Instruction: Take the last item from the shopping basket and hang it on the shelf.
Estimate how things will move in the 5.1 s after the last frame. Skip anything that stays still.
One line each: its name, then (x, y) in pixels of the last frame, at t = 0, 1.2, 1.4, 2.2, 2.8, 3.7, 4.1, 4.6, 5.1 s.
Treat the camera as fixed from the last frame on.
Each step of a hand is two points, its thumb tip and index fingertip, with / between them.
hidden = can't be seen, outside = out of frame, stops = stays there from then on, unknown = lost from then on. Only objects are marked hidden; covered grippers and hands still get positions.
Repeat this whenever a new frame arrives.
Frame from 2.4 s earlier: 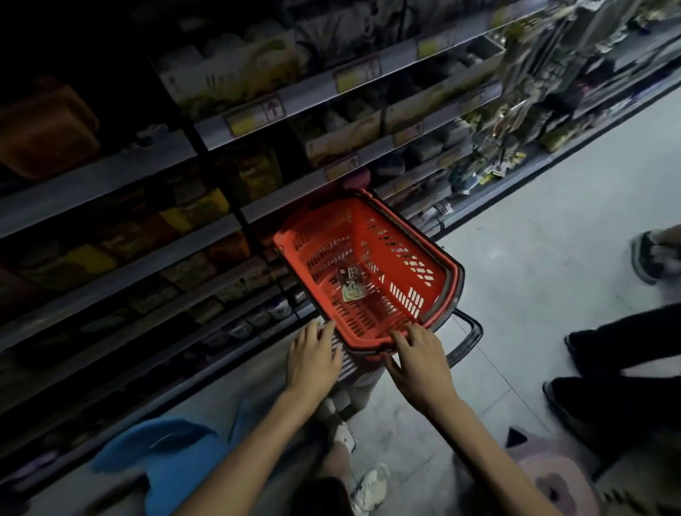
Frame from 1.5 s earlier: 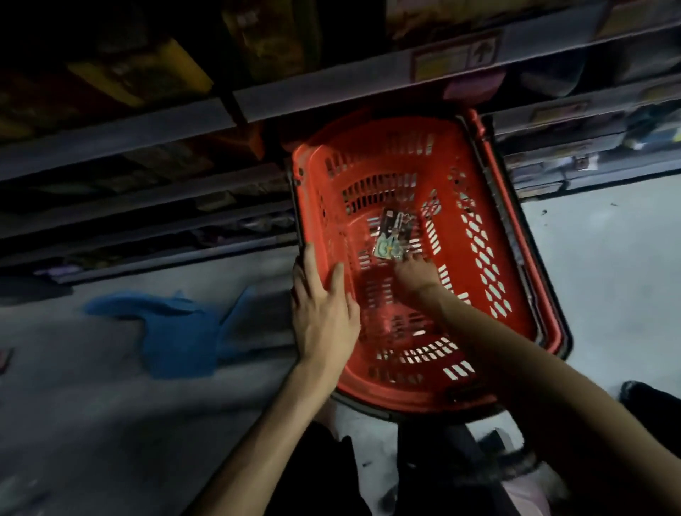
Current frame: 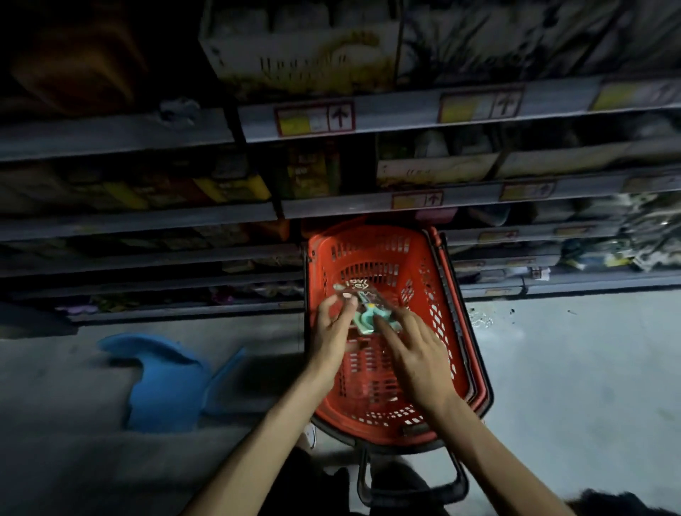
packaged teal scissors: (367, 309) outside outside hidden hidden hidden hidden hidden hidden
left hand: (355, 301)/(349, 295) outside outside unknown
right hand: (394, 340)/(383, 315) outside outside unknown

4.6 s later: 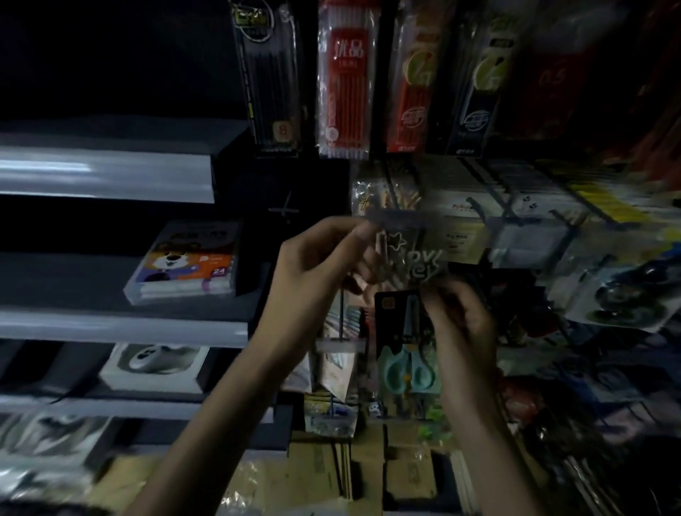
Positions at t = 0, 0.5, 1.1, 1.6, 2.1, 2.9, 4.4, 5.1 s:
packaged teal scissors: (406, 332) (398, 301) (391, 285) (386, 283) (385, 282) (386, 274) (383, 260) (383, 254)
clear plastic price tag holder: (402, 219) (401, 207) (405, 204) (404, 203) (403, 203) (397, 227) stops
left hand: (361, 231)/(375, 236) (359, 216)/(374, 197) (364, 218)/(375, 193) (364, 216)/(373, 190) (359, 218)/(372, 193) (350, 281)/(350, 259) (359, 278)/(355, 276) (356, 263)/(349, 252)
right hand: (428, 286)/(424, 283) (420, 251)/(417, 253) (411, 239)/(410, 240) (409, 238)/(406, 241) (408, 234)/(407, 236) (410, 243)/(411, 242) (389, 276)/(415, 257) (393, 265)/(422, 236)

